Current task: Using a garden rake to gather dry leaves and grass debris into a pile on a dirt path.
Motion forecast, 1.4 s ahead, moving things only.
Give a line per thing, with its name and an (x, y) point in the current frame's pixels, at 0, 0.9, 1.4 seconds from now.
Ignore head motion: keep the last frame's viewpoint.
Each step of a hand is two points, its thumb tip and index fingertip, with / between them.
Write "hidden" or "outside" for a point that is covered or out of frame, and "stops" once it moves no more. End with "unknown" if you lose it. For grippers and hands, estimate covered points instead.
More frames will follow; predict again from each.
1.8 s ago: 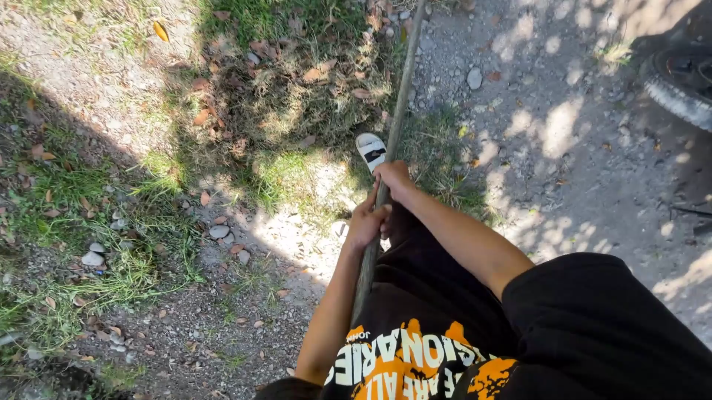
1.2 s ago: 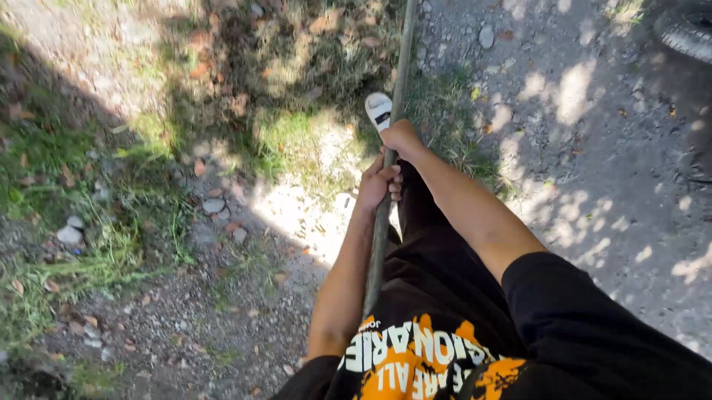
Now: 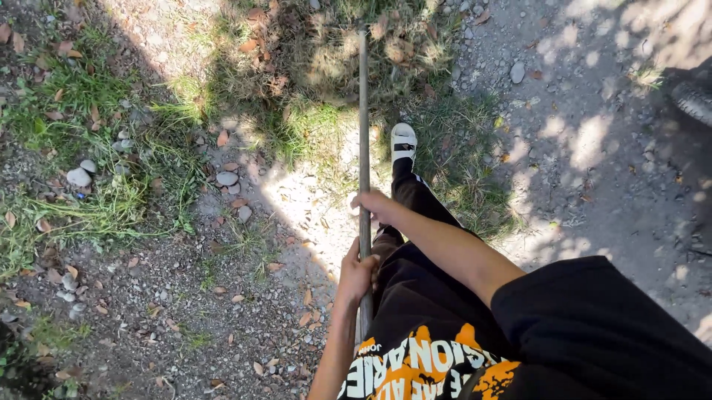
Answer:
garden rake with wooden handle: (364, 167) (362, 117) outside
left hand: (376, 257)/(361, 240) (376, 159)/(374, 158) outside
right hand: (350, 202)/(355, 202) (380, 29)/(360, 58) outside

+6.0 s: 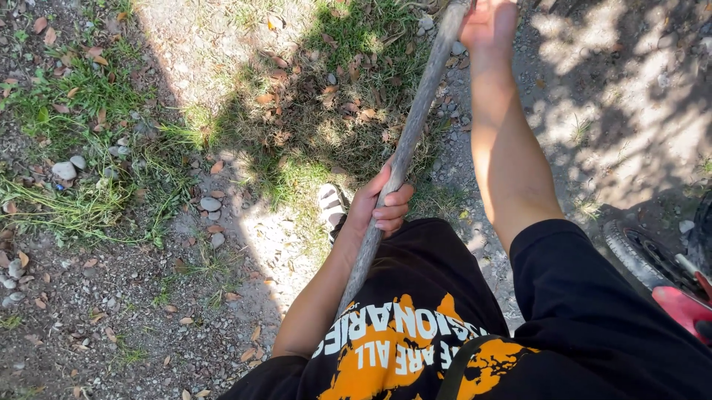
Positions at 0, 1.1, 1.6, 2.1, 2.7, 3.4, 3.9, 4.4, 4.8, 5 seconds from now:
garden rake with wooden handle: (412, 133) (413, 132) (417, 137) (425, 135) (427, 133) (432, 135) (424, 132) (435, 130) stops
clump of dry grass: (428, 7) (418, 18) hidden hidden hidden hidden hidden hidden hidden hidden
left hand: (388, 169)/(405, 151) (393, 167)/(411, 153) (397, 170)/(415, 156) (403, 173)/(419, 157) (401, 179)/(420, 160) (407, 179)/(423, 158) (400, 177)/(418, 159) (404, 186)/(420, 169) (406, 186)/(427, 168) (403, 182)/(404, 219)
right hand: (479, 3)/outside (427, 31)/(429, 37) (401, 9)/outside outside outside unknown

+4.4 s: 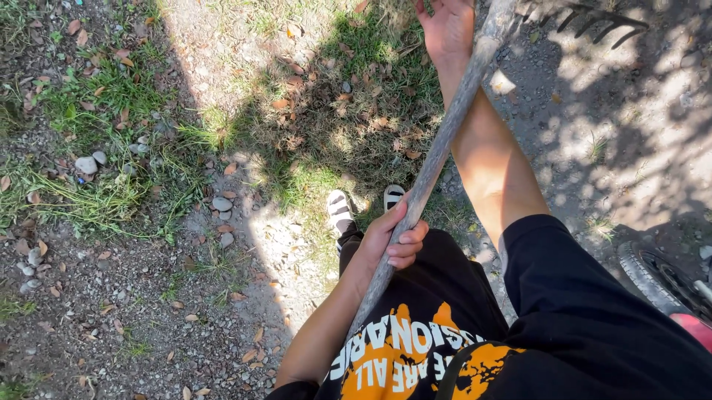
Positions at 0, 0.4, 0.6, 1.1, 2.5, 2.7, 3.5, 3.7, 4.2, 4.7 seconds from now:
garden rake with wooden handle: (439, 150) (442, 152) (438, 152) (443, 154) (453, 141) (455, 144) (441, 137) (415, 110) (403, 138) (415, 111)
left hand: (406, 204)/(423, 188) (409, 204)/(430, 187) (406, 200)/(405, 237) (409, 207)/(436, 197) (415, 208)/(437, 183) (416, 209)/(440, 182) (411, 196)/(432, 174) (410, 135)/(419, 116) (387, 194)/(380, 169) (399, 157)/(399, 150)

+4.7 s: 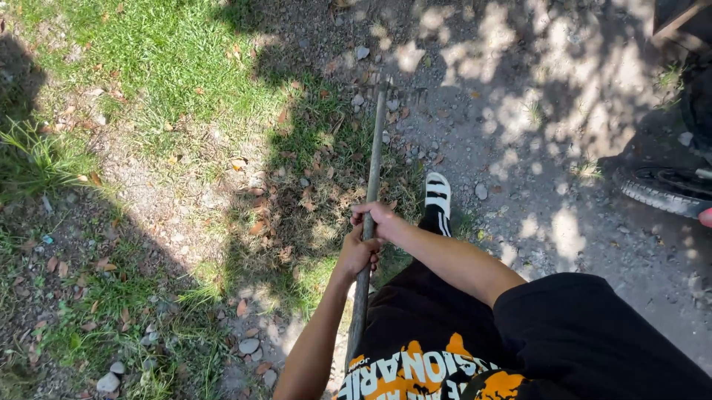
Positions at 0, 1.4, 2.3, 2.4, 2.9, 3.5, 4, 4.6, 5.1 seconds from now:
garden rake with wooden handle: (372, 194) (393, 6) (388, 86) (383, 98) (382, 63) outside (358, 9) (339, 104) (351, 46)
left hand: (381, 241)/(378, 234) (412, 5)/(408, 13) (401, 89)/(390, 96) (400, 107)/(387, 113) (397, 78)/(392, 80) outside/(376, 1) (369, 36)/(361, 37) (355, 128)/(345, 127) (362, 68)/(351, 68)
right hand: (350, 205)/(355, 212) (385, 27)/(388, 41) (379, 98)/(384, 107) (374, 118)/(380, 129) (373, 88)/(377, 101) outside/(365, 6) (350, 26)/(361, 30) (337, 135)/(339, 139) (341, 84)/(345, 91)

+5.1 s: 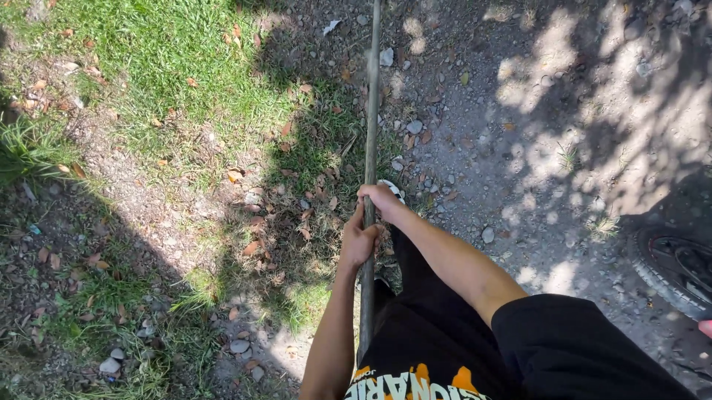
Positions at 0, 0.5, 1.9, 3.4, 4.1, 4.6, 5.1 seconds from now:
garden rake with wooden handle: (370, 161) (382, 118) (362, 245) (354, 292) (368, 372) (353, 388) (318, 371)
left hand: (378, 226)/(366, 203) (387, 161)/(386, 148) (371, 329)/(358, 303) (364, 336)/(364, 334) outside outside (327, 382)/(324, 359)
right hand: (353, 196)/(357, 196) (368, 140)/(383, 133) (351, 273)/(354, 275) (348, 323)/(362, 302) outside/(376, 391) outside (316, 399)/outside

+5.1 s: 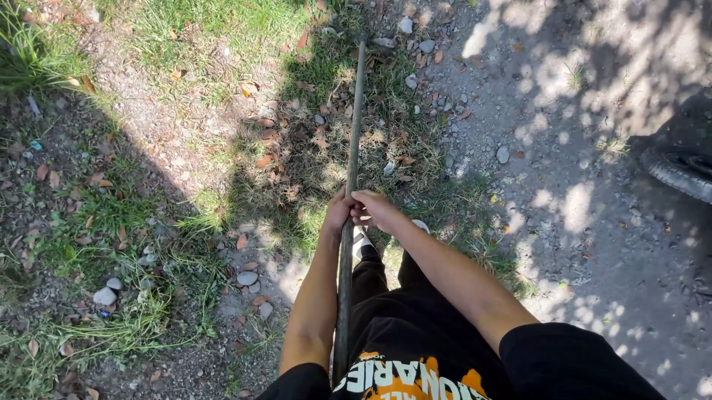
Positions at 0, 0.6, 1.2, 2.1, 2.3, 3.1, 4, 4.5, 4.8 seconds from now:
garden rake with wooden handle: (352, 178) (342, 187) (339, 167) (345, 118) (346, 128) (344, 149) (361, 134) (404, 92) (428, 81)
left hand: (359, 200)/(355, 184) (347, 217)/(346, 203) (346, 240)/(339, 214) (353, 140)/(343, 130) (348, 162)/(338, 150) (348, 193)/(340, 181) (374, 206)/(357, 180) (410, 155)/(391, 138) (435, 136)/(418, 116)
right hand: (353, 193)/(351, 202) (333, 203)/(337, 207) (331, 204)/(334, 203) (345, 155)/(343, 158) (347, 166)/(345, 168) (344, 187)/(341, 189) (347, 167)/(345, 164) (383, 119)/(387, 123) (404, 111)/(408, 115)

